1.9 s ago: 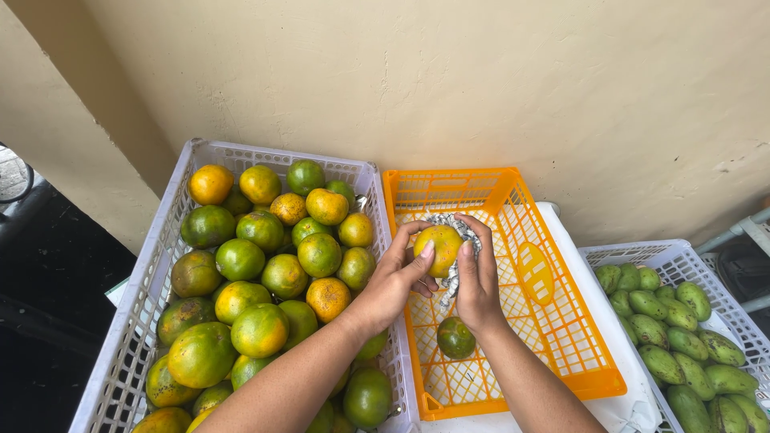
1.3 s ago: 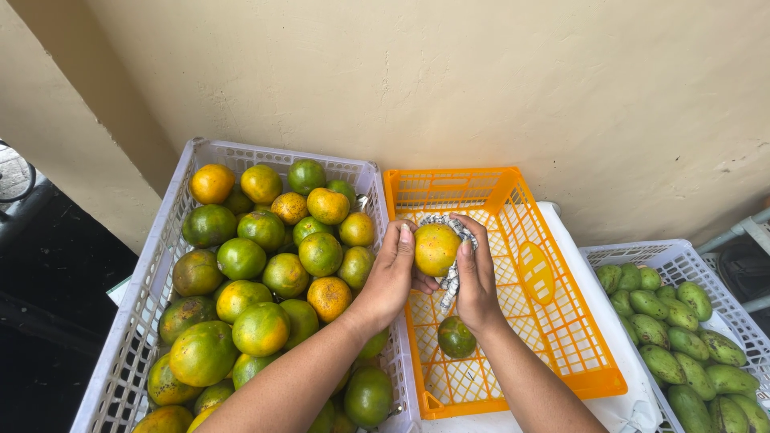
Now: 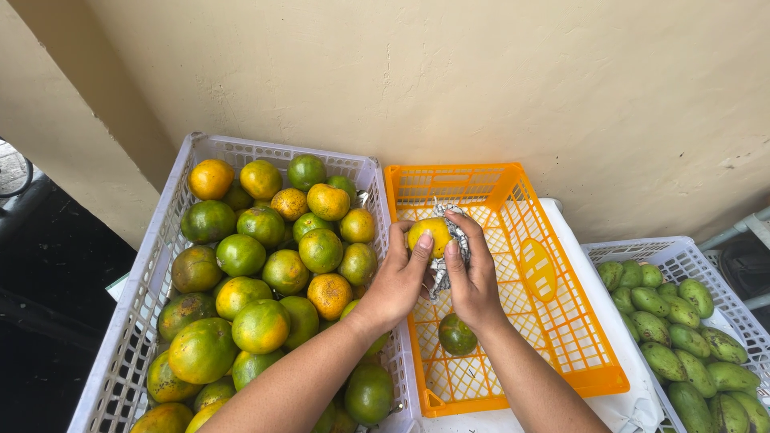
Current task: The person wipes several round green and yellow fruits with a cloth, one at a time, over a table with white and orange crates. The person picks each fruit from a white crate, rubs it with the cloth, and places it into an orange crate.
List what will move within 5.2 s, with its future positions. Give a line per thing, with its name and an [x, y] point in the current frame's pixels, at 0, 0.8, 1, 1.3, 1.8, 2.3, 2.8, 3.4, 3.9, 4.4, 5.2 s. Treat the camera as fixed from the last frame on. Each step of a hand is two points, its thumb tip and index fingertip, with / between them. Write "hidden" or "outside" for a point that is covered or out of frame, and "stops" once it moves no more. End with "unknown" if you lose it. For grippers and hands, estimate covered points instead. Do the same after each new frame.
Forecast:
yellow-orange citrus fruit: [430, 237] [438, 247] [442, 254] [438, 252] [433, 239] [438, 252] [437, 250] [441, 252] [441, 254] [430, 248] [431, 253]
left hand: [425, 235]/[424, 230] [422, 238]/[435, 224] [425, 240]/[448, 223] [404, 230]/[424, 238] [424, 237]/[417, 228] [423, 238]/[445, 219] [405, 235]/[427, 236] [414, 233]/[429, 237] [426, 240]/[432, 233] [430, 234]/[437, 237] [428, 233]/[433, 233]
right hand: [454, 241]/[447, 212] [464, 238]/[455, 214] [469, 235]/[452, 215] [474, 234]/[452, 212] [456, 243]/[451, 213] [453, 242]/[449, 214] [464, 235]/[448, 211] [468, 239]/[446, 213] [475, 235]/[454, 212] [443, 250]/[446, 215] [463, 240]/[443, 217]

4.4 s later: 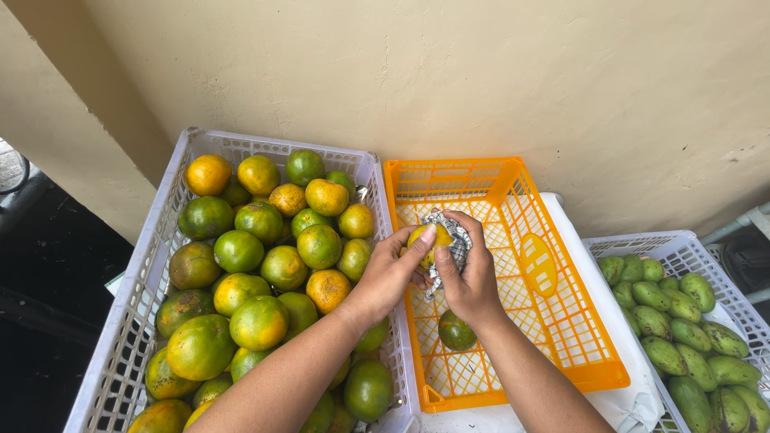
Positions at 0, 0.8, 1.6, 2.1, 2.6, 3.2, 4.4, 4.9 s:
yellow-orange citrus fruit: [430, 244] [431, 249] [436, 250] [435, 251] [437, 248] [444, 259] [435, 245] [370, 190]
checkered cloth: [450, 245] [450, 249] [455, 247] [459, 246] [459, 245] [466, 241] [456, 241] [410, 259]
left hand: [430, 230]/[437, 232] [427, 229]/[433, 229] [429, 234]/[437, 236] [440, 245]/[438, 231] [413, 223]/[431, 225] [442, 231]/[440, 247] [425, 223]/[429, 236] [378, 182]/[349, 172]
right hand: [443, 246]/[446, 211] [463, 236]/[443, 212] [465, 235]/[450, 213] [467, 232]/[450, 210] [481, 229]/[457, 218] [491, 223]/[469, 237] [482, 225]/[474, 217] [437, 284]/[433, 237]

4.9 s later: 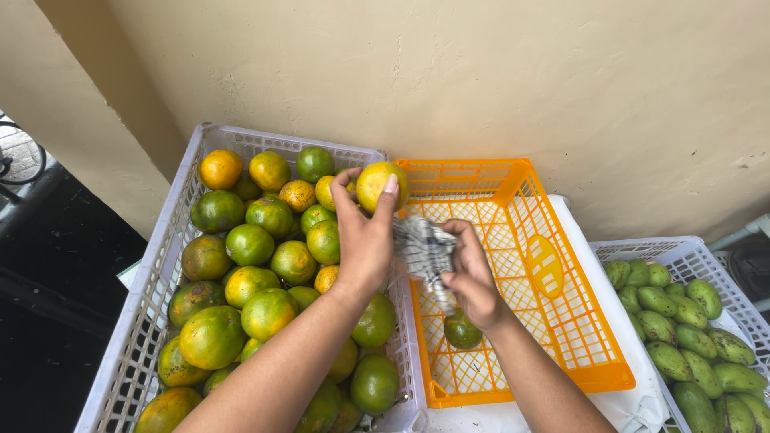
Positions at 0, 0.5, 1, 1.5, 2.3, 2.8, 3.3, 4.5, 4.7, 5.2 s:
yellow-orange citrus fruit: [381, 188] [408, 200] [448, 242] [443, 312] [441, 352] stops
checkered cloth: [425, 254] [381, 300] [381, 300] [381, 300] [381, 300] [381, 300] [381, 300] [381, 300] [336, 313] [416, 252]
green citrus fruit: [325, 241] [325, 241] [325, 241] [325, 241] [325, 241] [331, 240] [337, 240] [366, 223] [362, 215] [377, 222]
left hand: [388, 180]/[359, 171] [434, 208]/[390, 177] [436, 285]/[432, 218] [410, 302]/[417, 262] [424, 308]/[429, 275] [387, 251]/[388, 221] [341, 270]/[332, 223] [377, 207]/[362, 207] [372, 192]/[364, 189] [376, 203]/[369, 196]
right hand: [444, 283]/[440, 237] [437, 252]/[429, 238] [442, 235]/[448, 215] [425, 319]/[428, 291] [428, 350]/[423, 322] [432, 260]/[425, 253] [383, 261]/[367, 238] [397, 251]/[406, 215] [369, 303]/[368, 267] [446, 240]/[436, 224]

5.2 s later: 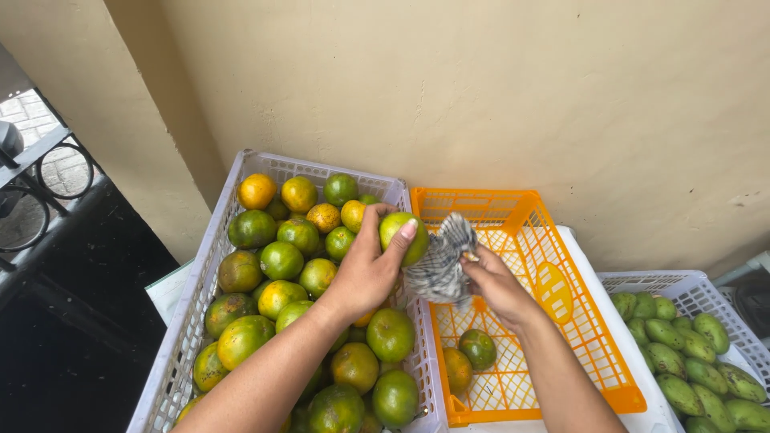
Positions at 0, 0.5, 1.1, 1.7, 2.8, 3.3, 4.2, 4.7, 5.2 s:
checkered cloth: [442, 265] [419, 270] [430, 267] [423, 276] [456, 291] [458, 286] [443, 259] [457, 269] [455, 267]
green citrus fruit: [403, 238] [385, 238] [386, 236] [390, 238] [424, 265] [439, 274] [424, 255] [435, 268] [437, 275]
left hand: [403, 221]/[395, 215] [394, 219]/[374, 220] [394, 216]/[373, 214] [395, 220]/[376, 216] [431, 249]/[425, 251] [451, 283]/[438, 251] [416, 249]/[421, 240] [413, 251]/[432, 248] [447, 279]/[440, 260]
right hand: [461, 260]/[451, 245] [442, 276]/[453, 241] [439, 275]/[448, 281] [405, 300]/[418, 268] [480, 265]/[452, 260] [480, 259]/[454, 251] [434, 288]/[444, 242] [484, 265]/[458, 242] [467, 265]/[446, 256]

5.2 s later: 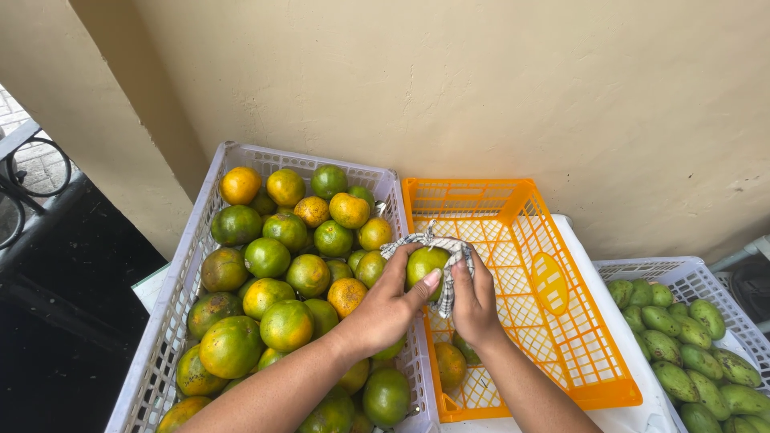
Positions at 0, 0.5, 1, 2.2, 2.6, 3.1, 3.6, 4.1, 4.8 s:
checkered cloth: [445, 262] [438, 268] [430, 268] [438, 267] [446, 270] [439, 255] [439, 255] [444, 266] [445, 267]
green citrus fruit: [427, 271] [422, 271] [407, 253] [419, 279] [421, 256] [428, 276] [428, 277] [419, 265] [423, 259]
left hand: [437, 275]/[431, 254] [438, 280]/[430, 247] [412, 247]/[406, 237] [423, 261]/[427, 259] [415, 246]/[403, 238] [439, 278]/[436, 257] [443, 283]/[441, 247] [425, 256]/[421, 241] [427, 264]/[420, 242]
right hand: [459, 260]/[437, 250] [452, 284]/[436, 245] [432, 291]/[430, 247] [443, 270]/[429, 250] [462, 253]/[448, 238] [466, 260]/[436, 242] [464, 268]/[446, 249] [451, 269]/[438, 242] [447, 276]/[447, 237]

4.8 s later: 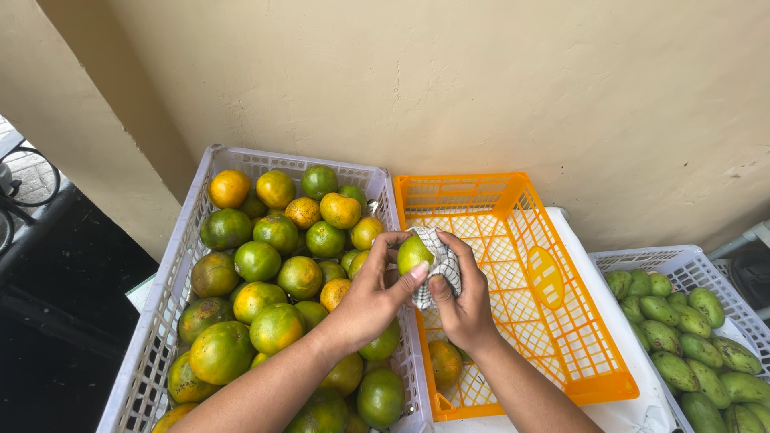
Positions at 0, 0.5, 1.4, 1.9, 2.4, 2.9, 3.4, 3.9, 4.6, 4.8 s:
checkered cloth: [437, 265] [438, 269] [433, 257] [440, 264] [451, 259] [451, 257] [417, 243] [430, 270] [449, 258] [426, 264]
green citrus fruit: [415, 257] [417, 275] [411, 262] [415, 264] [421, 281] [425, 267] [410, 269] [416, 266] [413, 269] [404, 266]
left hand: [419, 263]/[412, 241] [409, 261]/[425, 245] [392, 237]/[414, 228] [409, 255]/[406, 256] [405, 257]/[434, 255] [426, 274]/[425, 254] [422, 266]/[427, 243] [395, 244]/[406, 255] [396, 249]/[425, 259] [391, 247]/[410, 256]
right hand: [439, 274]/[439, 234] [444, 267]/[429, 243] [436, 271]/[426, 234] [439, 275]/[436, 240] [460, 250]/[447, 259] [465, 253]/[453, 279] [420, 278]/[416, 252] [425, 299]/[431, 234] [452, 253]/[461, 242] [432, 267]/[433, 265]

